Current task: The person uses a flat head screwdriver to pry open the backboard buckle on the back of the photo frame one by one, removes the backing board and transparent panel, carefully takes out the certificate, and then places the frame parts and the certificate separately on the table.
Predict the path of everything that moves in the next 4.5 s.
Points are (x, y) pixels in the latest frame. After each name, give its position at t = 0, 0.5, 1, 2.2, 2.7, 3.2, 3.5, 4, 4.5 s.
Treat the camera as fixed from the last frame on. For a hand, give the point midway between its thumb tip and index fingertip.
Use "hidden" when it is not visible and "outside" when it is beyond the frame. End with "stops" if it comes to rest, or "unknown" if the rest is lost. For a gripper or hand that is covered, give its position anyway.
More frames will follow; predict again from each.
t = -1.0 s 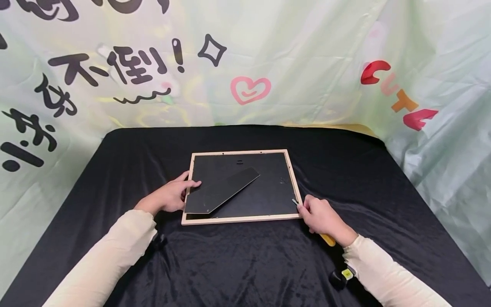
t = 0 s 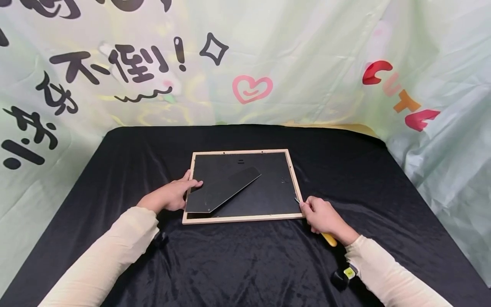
yellow-handled screwdriver: (322, 234) (325, 234) (325, 232) (328, 190) stops
left hand: (202, 197) (202, 197) (202, 197) (201, 200) (199, 199) (186, 189) (181, 190) (191, 205) (191, 210)
right hand: (308, 210) (308, 210) (311, 206) (323, 178) (326, 176) (328, 173) (321, 177) (272, 186) (239, 191)

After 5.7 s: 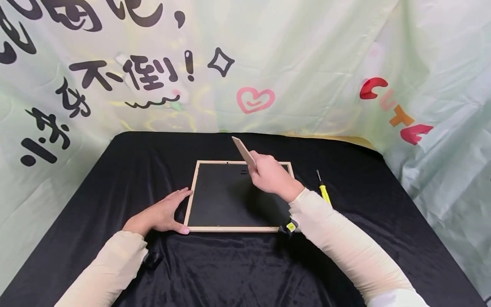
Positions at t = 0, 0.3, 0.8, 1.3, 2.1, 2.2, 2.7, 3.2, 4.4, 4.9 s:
yellow-handled screwdriver: (323, 189) (323, 189) (323, 189) (323, 189) (323, 189) (323, 189) (323, 189) (323, 189) (332, 205) (338, 215)
black backing board with stand: (244, 194) (243, 193) (254, 177) (295, 156) (325, 155) (325, 157) (329, 160) (331, 159) stops
right hand: (251, 163) (253, 155) (274, 136) (318, 121) (348, 134) (348, 135) (350, 137) (348, 150) (339, 210) (337, 208)

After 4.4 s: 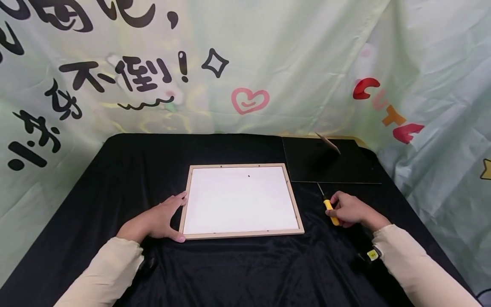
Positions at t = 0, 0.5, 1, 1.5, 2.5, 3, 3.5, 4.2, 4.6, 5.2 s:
yellow-handled screwdriver: (328, 206) (333, 215) stops
pink-bordered certificate: (240, 200) (240, 200) (240, 200) (240, 200) (240, 198) (241, 198) (250, 186) (209, 160) (221, 173) (224, 166)
left hand: (190, 219) (190, 220) (200, 208) (207, 214) (207, 215) (203, 216) (203, 199) (205, 177) (225, 186) (191, 173)
right hand: (334, 210) (332, 208) (308, 194) (286, 204) (281, 204) (287, 192) (295, 166) (256, 180) (270, 166) (275, 168)

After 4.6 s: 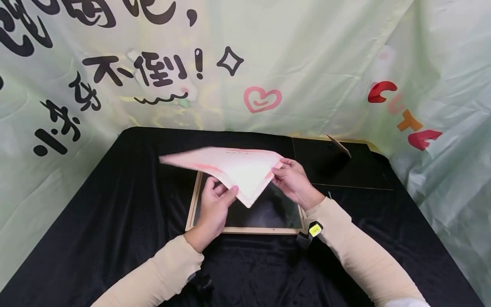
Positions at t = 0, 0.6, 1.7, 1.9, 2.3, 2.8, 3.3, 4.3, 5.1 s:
pink-bordered certificate: (234, 167) (236, 162) (245, 186) (244, 175) (245, 152) (246, 146) (248, 155) stops
transparent panel: (253, 213) (253, 213) (253, 213) (253, 213) (253, 213) (253, 213) (253, 213) (253, 213) (242, 215)
wooden photo frame: (247, 199) (247, 199) (247, 199) (247, 199) (247, 199) (247, 199) (247, 199) (247, 199) (243, 216)
left hand: (235, 182) (202, 169) (200, 199) (200, 189) (208, 170) (208, 164) (208, 171) (186, 169) (195, 206)
right hand: (280, 165) (285, 168) (297, 185) (296, 174) (291, 163) (290, 155) (291, 164) (307, 164) (299, 195)

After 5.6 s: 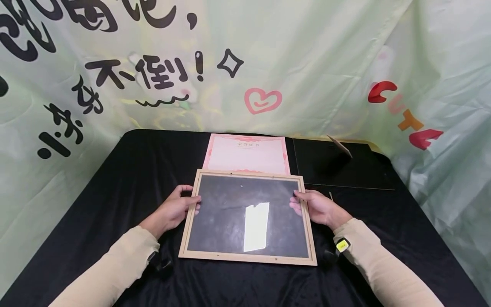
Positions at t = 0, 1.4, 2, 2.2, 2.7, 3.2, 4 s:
transparent panel: (249, 214) (241, 208) (226, 183) (218, 175) (195, 165) (173, 157) (159, 147)
left hand: (199, 194) (197, 181) (178, 170) (170, 168) (153, 166) (134, 164) (114, 156)
right hand: (298, 194) (307, 184) (286, 173) (277, 167) (250, 162) (230, 159) (209, 157)

